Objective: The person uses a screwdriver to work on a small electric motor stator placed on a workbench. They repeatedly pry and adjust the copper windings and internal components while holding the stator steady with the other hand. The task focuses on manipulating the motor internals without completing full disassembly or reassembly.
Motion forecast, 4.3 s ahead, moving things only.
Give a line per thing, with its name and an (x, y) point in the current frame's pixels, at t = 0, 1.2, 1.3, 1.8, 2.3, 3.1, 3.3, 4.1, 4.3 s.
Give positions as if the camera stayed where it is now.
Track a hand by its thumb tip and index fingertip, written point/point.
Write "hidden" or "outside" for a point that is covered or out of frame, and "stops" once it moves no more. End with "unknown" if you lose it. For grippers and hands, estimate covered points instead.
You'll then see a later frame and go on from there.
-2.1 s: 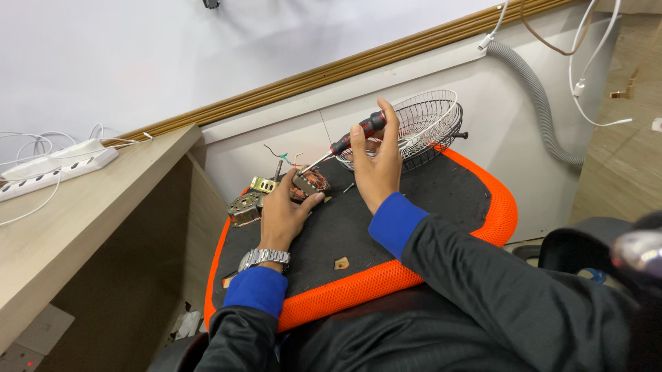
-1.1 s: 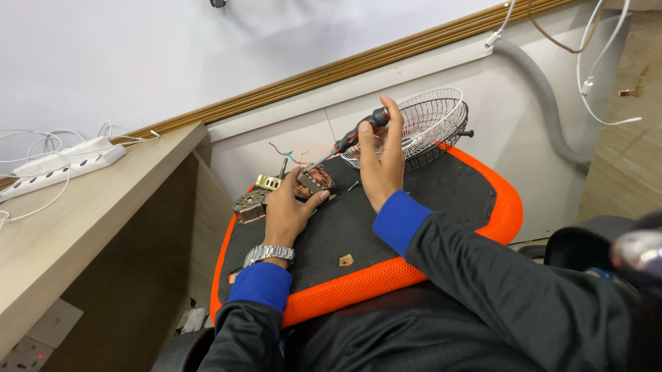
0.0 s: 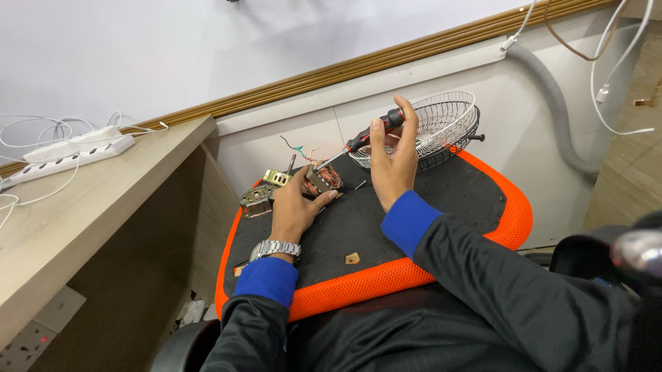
red and black screwdriver: (360, 141) (368, 141) (370, 142) (360, 141) (345, 146) (335, 147) (334, 149) (314, 145) (320, 144)
left hand: (335, 196)/(305, 167) (340, 197)/(313, 169) (340, 196)/(314, 170) (336, 194)/(305, 172) (337, 205)/(302, 165) (343, 199)/(308, 166) (343, 194)/(312, 164) (316, 201)/(301, 182) (299, 190)/(290, 161)
right hand: (377, 124)/(396, 100) (387, 125)/(409, 98) (398, 127)/(415, 100) (378, 122)/(397, 96) (346, 140)/(371, 99) (327, 157)/(339, 110) (333, 155)/(336, 110) (305, 155)/(310, 108) (313, 151)/(318, 105)

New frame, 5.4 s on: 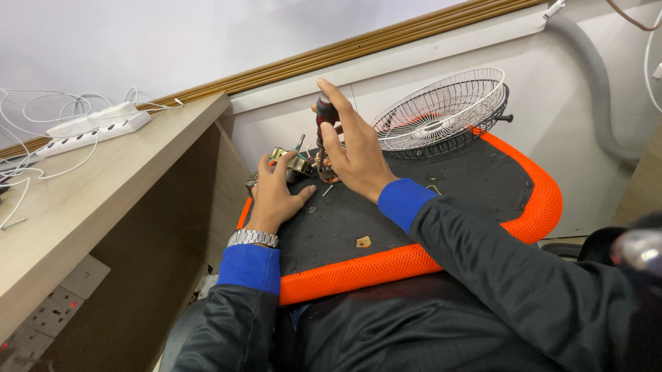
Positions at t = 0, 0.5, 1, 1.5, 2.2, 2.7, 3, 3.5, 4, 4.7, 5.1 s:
red and black screwdriver: (324, 126) (325, 128) (331, 124) (329, 124) (329, 125) (326, 129) (315, 116) (319, 126) (317, 121) (311, 120) (319, 114)
brass motor cover with rotor and shaft: (295, 162) (293, 164) (294, 163) (294, 164) (286, 164) (266, 162) (271, 159) stops
left hand: (313, 192)/(293, 152) (312, 192)/(293, 153) (312, 192)/(292, 153) (311, 191)/(292, 153) (310, 192)/(292, 154) (315, 185)/(302, 163) (315, 187)/(306, 178) (315, 189)/(308, 179) (317, 187)/(309, 177) (315, 180)/(309, 178) (317, 178)/(310, 175)
right hand: (322, 124)/(323, 79) (322, 128)/(319, 85) (321, 128)/(330, 88) (323, 127)/(328, 85) (322, 128)/(330, 86) (328, 127)/(332, 80) (310, 121)/(313, 75) (323, 116)/(318, 77) (308, 125)/(314, 85) (303, 126)/(308, 84) (310, 117)/(315, 76)

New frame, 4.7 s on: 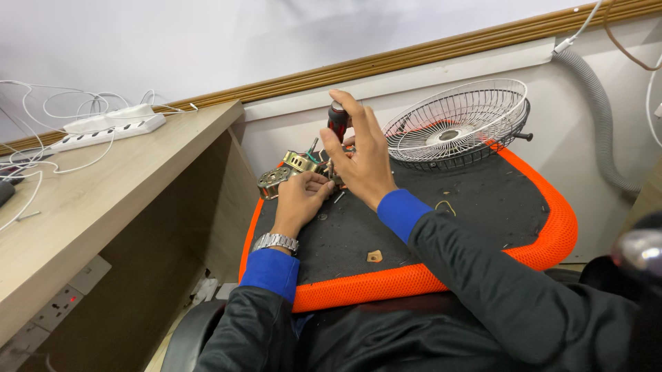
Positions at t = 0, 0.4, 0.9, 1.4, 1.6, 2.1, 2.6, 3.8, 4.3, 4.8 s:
red and black screwdriver: (336, 127) (344, 122) (361, 130) (358, 130) (362, 124) (358, 128) (364, 123) stops
motor stator with copper windings: (334, 176) (340, 174) (353, 171) stops
left hand: (330, 185)/(325, 183) (333, 184)/(326, 180) (339, 187)/(333, 178) (344, 185)/(337, 174) (348, 184)/(342, 171) (345, 187)/(339, 174) stops
right hand: (327, 132)/(336, 92) (334, 124)/(344, 86) (367, 117)/(377, 81) (362, 123)/(369, 84) (357, 122)/(369, 86) (363, 120)/(365, 84) (357, 123)/(369, 89) (366, 116)/(371, 81) (359, 121)/(371, 86) (359, 119)/(370, 84)

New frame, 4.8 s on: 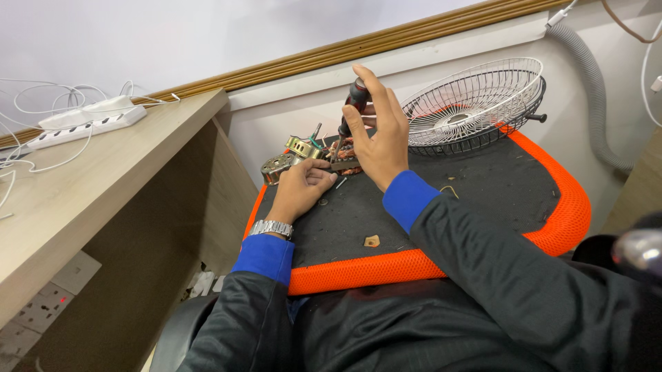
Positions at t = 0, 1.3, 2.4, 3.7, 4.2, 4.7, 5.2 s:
red and black screwdriver: (350, 112) (351, 121) (354, 118) (356, 114) (384, 102) (384, 104) (371, 109)
left hand: (333, 179)/(326, 166) (333, 179)/(327, 166) (334, 180)/(326, 166) (333, 178)/(327, 164) (361, 177)/(351, 144) (370, 171)/(335, 153) (361, 174)/(344, 151)
right hand: (346, 107)/(356, 69) (359, 110)/(362, 69) (362, 108)/(367, 67) (350, 113)/(374, 67) (376, 94)/(413, 49) (374, 100)/(409, 55) (353, 110)/(388, 63)

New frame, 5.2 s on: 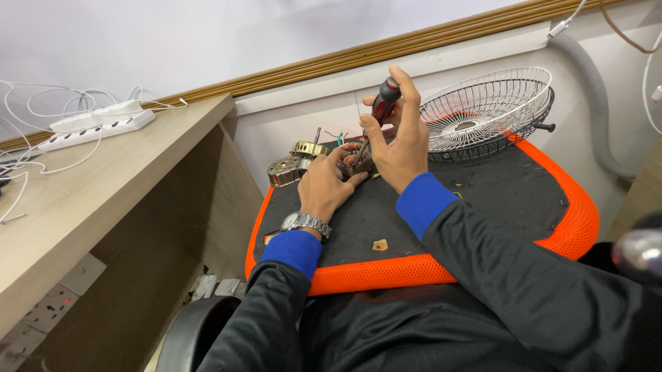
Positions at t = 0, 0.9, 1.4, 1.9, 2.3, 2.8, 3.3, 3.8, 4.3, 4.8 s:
red and black screwdriver: (378, 115) (366, 107) (375, 119) (364, 109) (364, 114) (378, 110) (374, 109) (377, 111) (381, 112) (384, 116)
right hand: (360, 116)/(395, 70) (357, 107)/(365, 70) (389, 109)/(391, 76) (385, 83)/(362, 90) (382, 91)/(360, 101) (370, 94)/(398, 61) (372, 97)/(393, 59) (381, 92)/(393, 58) (382, 92)/(398, 63) (394, 95)/(409, 61)

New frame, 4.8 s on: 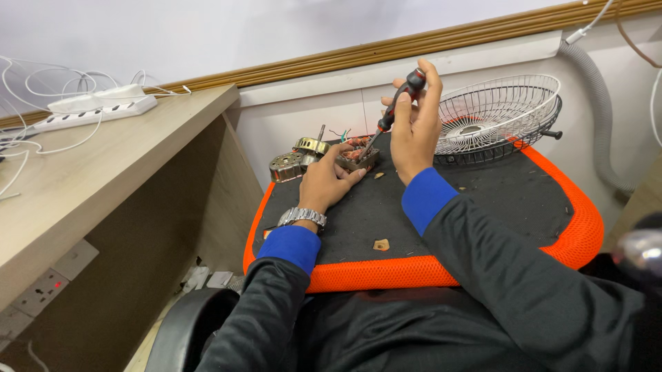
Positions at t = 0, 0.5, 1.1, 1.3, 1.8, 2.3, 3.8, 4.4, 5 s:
red and black screwdriver: (392, 113) (393, 130) (398, 138) (402, 142) (390, 135) (383, 121) (382, 114) stops
left hand: (362, 174)/(349, 146) (357, 183)/(346, 155) (355, 185)/(345, 157) (355, 185)/(345, 158) (356, 185)/(346, 156) (358, 176)/(343, 154) stops
right hand: (403, 91)/(421, 57) (405, 108)/(430, 84) (418, 122)/(447, 102) (427, 127)/(452, 106) (404, 116)/(435, 90) (396, 98)/(417, 71) (389, 93)/(412, 64) (398, 99)/(411, 61) (384, 99)/(402, 64)

